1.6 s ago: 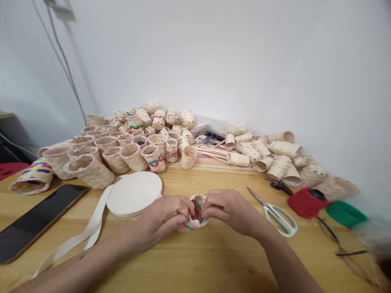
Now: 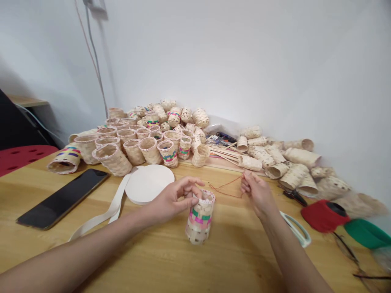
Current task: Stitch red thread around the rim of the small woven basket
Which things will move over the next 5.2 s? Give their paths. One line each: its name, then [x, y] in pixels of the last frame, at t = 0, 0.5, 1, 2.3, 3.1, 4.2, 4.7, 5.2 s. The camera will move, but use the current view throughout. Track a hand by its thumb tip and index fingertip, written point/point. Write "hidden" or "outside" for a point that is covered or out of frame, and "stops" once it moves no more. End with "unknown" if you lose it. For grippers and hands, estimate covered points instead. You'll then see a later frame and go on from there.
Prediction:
small woven basket with green and pink bands: [200, 217] [196, 204] [200, 196] [192, 188] [192, 184] [195, 185] [198, 184] [198, 186]
red thread with needle: [227, 186] [210, 187] [211, 191] [209, 191] [209, 186] hidden hidden hidden
left hand: [201, 198]/[202, 186] [192, 184]/[189, 171] [190, 181]/[183, 164] [194, 183]/[197, 183] [188, 179]/[198, 181] [193, 183]/[199, 175] [197, 191]/[201, 179] [196, 195]/[202, 178]
right hand: [244, 170]/[245, 177] [212, 198]/[209, 195] [208, 193]/[210, 203] [199, 206]/[199, 193] [202, 200]/[205, 182] [205, 189]/[202, 181] [204, 190]/[204, 181] [203, 192]/[204, 182]

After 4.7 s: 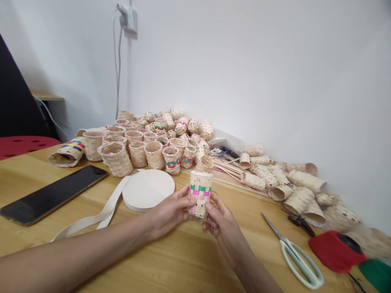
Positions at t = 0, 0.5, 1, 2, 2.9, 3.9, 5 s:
small woven basket with green and pink bands: [200, 195] [200, 197] [200, 196] [203, 201] [225, 195] [213, 204] [212, 200]
red thread with needle: hidden hidden hidden hidden [214, 210] hidden [221, 226]
left hand: [199, 202]/[204, 189] [198, 206]/[205, 188] [199, 205]/[204, 186] [202, 202]/[206, 187] [198, 201]/[206, 198] [209, 222]/[203, 228] [206, 215]/[200, 185]
right hand: [206, 202]/[205, 193] [204, 204]/[205, 194] [205, 202]/[205, 195] [204, 204]/[201, 197] [231, 189]/[222, 195] [215, 197]/[206, 204] [216, 195]/[216, 201]

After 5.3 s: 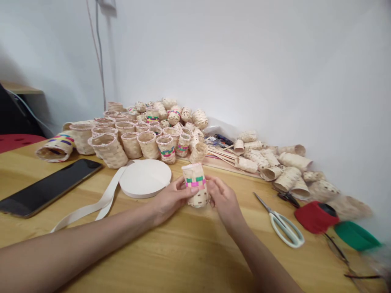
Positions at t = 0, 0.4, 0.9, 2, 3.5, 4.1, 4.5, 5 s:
small woven basket with green and pink bands: [195, 186] [192, 177] [191, 186] [190, 184] [191, 187] [192, 189] stops
red thread with needle: [214, 196] [209, 184] stops
left hand: [200, 188]/[200, 176] [189, 176]/[198, 177] [194, 177]/[206, 190] [190, 174]/[200, 181] [195, 186]/[200, 186] stops
right hand: [208, 181]/[204, 178] [205, 189]/[201, 176] [193, 204]/[190, 187] [201, 195]/[196, 195] [213, 185]/[208, 176] [205, 188]/[200, 191] [206, 188]/[198, 186] [206, 189]/[198, 187]

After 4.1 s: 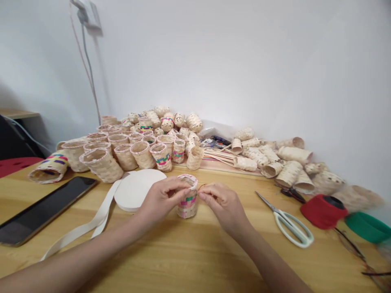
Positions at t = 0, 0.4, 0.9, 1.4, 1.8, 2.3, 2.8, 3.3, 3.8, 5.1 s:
small woven basket with green and pink bands: [187, 197] [187, 197] [188, 198] [187, 190] [186, 189] [188, 188] [193, 194] [181, 178] [188, 183] [184, 180]
red thread with needle: [202, 187] [203, 187] [203, 188] [204, 188] [203, 188] [204, 191] [200, 199] [196, 195] [204, 198] [195, 195]
left hand: [190, 191]/[194, 192] [190, 190]/[194, 194] [192, 192]/[195, 195] [191, 193]/[195, 194] [191, 195]/[194, 198] [191, 195]/[191, 198] [197, 209]/[199, 209] [185, 185]/[185, 188] [189, 193]/[191, 193] [188, 189]/[188, 190]
right hand: [201, 194]/[196, 197] [202, 194]/[194, 192] [202, 195]/[193, 193] [202, 196]/[194, 199] [197, 198]/[194, 203] [198, 196]/[199, 189] [203, 194]/[201, 200] [261, 172]/[261, 178] [213, 183]/[210, 180] [200, 195]/[198, 196]

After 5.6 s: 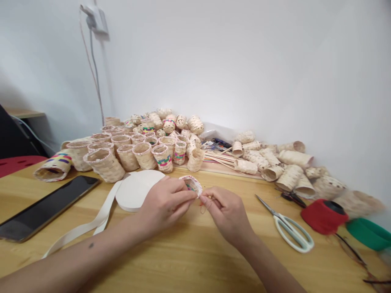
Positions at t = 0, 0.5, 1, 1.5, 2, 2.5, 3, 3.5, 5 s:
small woven basket with green and pink bands: [190, 189] [177, 238] [169, 274] [174, 215] [177, 185] [188, 193] [188, 194] [188, 194] [192, 194]
red thread with needle: [202, 204] [227, 191] [234, 202] [223, 204] [249, 189] [218, 183] [219, 184] [220, 184] [205, 208]
left hand: [193, 197]/[197, 199] [193, 221]/[199, 229] [196, 253]/[203, 259] unknown
right hand: [202, 197]/[199, 203] [250, 174]/[248, 175] [255, 177]/[256, 181] [250, 178]/[250, 180] [257, 175]/[254, 173] [203, 196]/[200, 197] [202, 196]/[194, 195] [201, 197]/[194, 195] [206, 193]/[201, 190]

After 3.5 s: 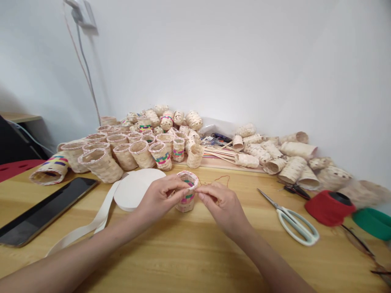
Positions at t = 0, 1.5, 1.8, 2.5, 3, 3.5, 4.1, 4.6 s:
small woven basket with green and pink bands: [186, 192] [191, 191] [194, 192] [176, 174] [183, 200] [200, 190] [200, 186] [208, 186]
red thread with needle: [219, 180] [205, 206] [203, 204] [227, 178] [200, 205] [198, 203] [184, 206] [190, 179]
left hand: [190, 190]/[193, 193] [193, 201]/[196, 203] [196, 205]/[199, 208] [180, 180]/[178, 186] [188, 197]/[195, 201] [198, 199]/[200, 199] [187, 194]/[187, 202] [172, 176]/[184, 183]
right hand: [201, 194]/[193, 192] [205, 190]/[200, 188] [203, 197]/[199, 204] [299, 160]/[310, 166] [205, 197]/[202, 186] [202, 195]/[202, 200] [208, 192]/[207, 197] [220, 183]/[218, 188]

